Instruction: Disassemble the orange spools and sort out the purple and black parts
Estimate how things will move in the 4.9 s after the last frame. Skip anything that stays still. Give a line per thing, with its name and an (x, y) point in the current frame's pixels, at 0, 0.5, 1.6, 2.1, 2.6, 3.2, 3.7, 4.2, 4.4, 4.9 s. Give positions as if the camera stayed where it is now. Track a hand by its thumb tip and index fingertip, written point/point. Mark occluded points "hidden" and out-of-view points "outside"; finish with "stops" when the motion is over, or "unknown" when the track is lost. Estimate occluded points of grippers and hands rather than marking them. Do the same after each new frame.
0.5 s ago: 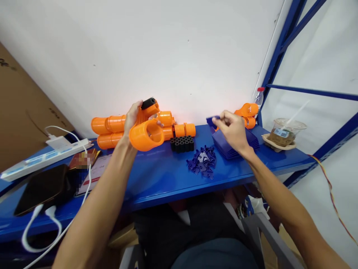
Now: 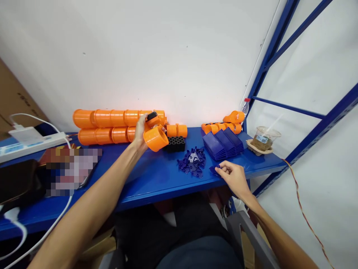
orange spool dispenser: (156, 134) hidden (157, 139) (154, 132) (137, 126) (139, 127) (140, 128) (144, 126) (169, 104) (170, 115)
black roller: (152, 116) hidden (161, 119) (169, 107) (164, 138) (165, 141) (167, 139) hidden hidden hidden
right hand: (216, 167)/(219, 172) (214, 177)/(210, 170) (179, 129)/(177, 130) (171, 110)/(173, 112) (161, 144)/(161, 143) (164, 146)/(164, 145) (166, 142)/(163, 141) (161, 139)/(147, 125) (173, 119)/(173, 101) (174, 122)/(174, 115)

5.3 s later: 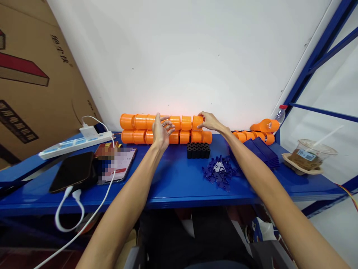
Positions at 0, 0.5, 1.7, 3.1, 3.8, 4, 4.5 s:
orange spool dispenser: (235, 136) (235, 136) (235, 136) (236, 138) (222, 138) (224, 137) (211, 117)
left hand: (157, 109)/(166, 117) (159, 112)/(168, 118) (161, 115)/(168, 118) (163, 116)/(171, 119) (168, 118)/(173, 120) (169, 117)/(173, 120) (176, 111)/(182, 118)
right hand: (198, 128)/(197, 118) (207, 127)/(206, 124) (199, 123)/(198, 114) (229, 134)/(226, 131) (211, 130)/(207, 127) (212, 130)/(208, 127) (207, 116)/(202, 110)

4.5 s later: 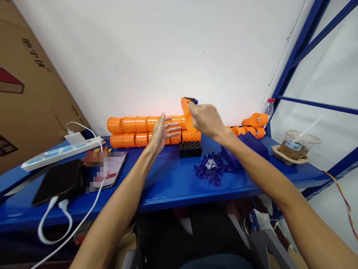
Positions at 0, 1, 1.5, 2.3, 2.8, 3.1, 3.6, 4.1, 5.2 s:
orange spool dispenser: (190, 115) (167, 135) (162, 132) (160, 131) (161, 131) (162, 132) (163, 133) (168, 138) (174, 144)
purple plastic clip: (193, 100) (159, 117) (154, 117) (152, 115) (153, 116) (154, 117) (156, 116) (167, 118) (216, 144)
black roller: hidden (156, 120) (151, 118) (149, 117) (151, 117) (151, 118) (153, 118) (164, 120) (173, 122)
left hand: (163, 111)/(170, 118) (152, 115)/(163, 119) (145, 115)/(157, 117) (143, 115)/(155, 117) (145, 115)/(157, 118) (145, 116)/(157, 118) (146, 114)/(157, 117) (160, 115)/(168, 120) (171, 119)/(175, 124)
right hand: (195, 114)/(190, 109) (199, 138)/(196, 133) (198, 122)/(197, 123) (201, 121)/(199, 122) (202, 129)/(198, 122) (195, 130)/(189, 124) (204, 133)/(199, 133) (197, 131)/(197, 132) (213, 144)/(215, 141)

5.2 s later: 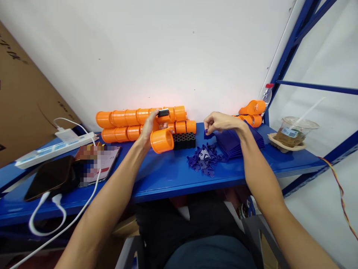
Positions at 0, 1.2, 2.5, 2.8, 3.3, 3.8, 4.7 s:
orange spool dispenser: (162, 135) (168, 141) (151, 126) (151, 126) (152, 126) (156, 128) (203, 125)
black roller: (163, 113) (173, 116) (193, 142) (193, 144) (194, 144) hidden hidden
left hand: (160, 109)/(166, 115) (169, 111)/(175, 118) (132, 104)/(146, 111) (131, 103)/(144, 111) (132, 103)/(144, 110) (138, 101)/(153, 110) (142, 104)/(156, 112)
right hand: (206, 134)/(208, 131) (180, 122)/(179, 120) (194, 145)/(194, 143) (195, 144)/(195, 143) (197, 144)/(196, 143) (185, 131)/(175, 114) (208, 132)/(205, 124)

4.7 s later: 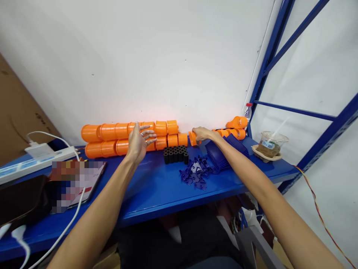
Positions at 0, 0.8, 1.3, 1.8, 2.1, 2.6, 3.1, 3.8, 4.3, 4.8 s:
orange spool dispenser: (237, 123) (237, 123) (236, 123) (210, 102) (158, 136) (166, 154) (141, 146) (151, 147) (151, 147) (154, 149)
purple plastic clip: hidden hidden hidden (204, 96) (149, 124) (167, 130) (199, 114) (178, 177) (206, 149) (201, 170)
black roller: hidden hidden hidden hidden hidden hidden (145, 125) (149, 127) (150, 127) (152, 128)
left hand: (135, 119)/(148, 126) (137, 123)/(148, 127) (137, 123)/(148, 127) (150, 121)/(155, 128) (142, 121)/(155, 126) (161, 127)/(168, 134) (143, 122)/(149, 123) (147, 124)/(152, 126) (147, 125)/(153, 125) (150, 125)/(154, 127)
right hand: (198, 144)/(196, 137) (208, 124)/(208, 117) (237, 118)/(242, 119) (212, 100)/(218, 93) (155, 145)/(163, 137) (167, 135)/(170, 133) (192, 111)/(192, 115) (180, 177)/(180, 178) (205, 149)/(205, 154) (205, 174)/(202, 177)

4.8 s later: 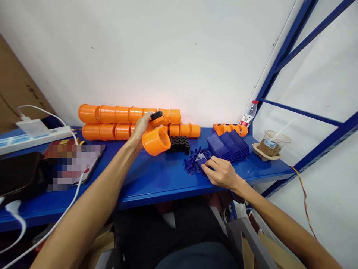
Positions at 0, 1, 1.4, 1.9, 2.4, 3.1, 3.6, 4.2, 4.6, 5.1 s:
orange spool dispenser: (156, 137) (159, 139) (161, 135) (153, 130) (154, 130) (154, 130) (160, 143) (161, 136) (163, 131) (213, 119)
black roller: (156, 115) (160, 117) (173, 109) (181, 149) (183, 149) (184, 149) hidden hidden hidden hidden
left hand: (154, 112)/(157, 114) (158, 112)/(163, 116) (150, 109)/(162, 116) (136, 107)/(149, 110) (137, 106)/(149, 109) (136, 106)/(150, 108) (160, 109)/(170, 116) (149, 107)/(159, 113) (142, 103)/(155, 111) (138, 106)/(153, 114)
right hand: (206, 166)/(202, 169) (175, 122)/(172, 120) (175, 112)/(177, 113) (183, 146)/(182, 148) (185, 146)/(183, 147) (189, 146)/(185, 146) (177, 126)/(176, 125) (180, 125)/(176, 121) (167, 146)/(151, 134) (206, 124)/(207, 115)

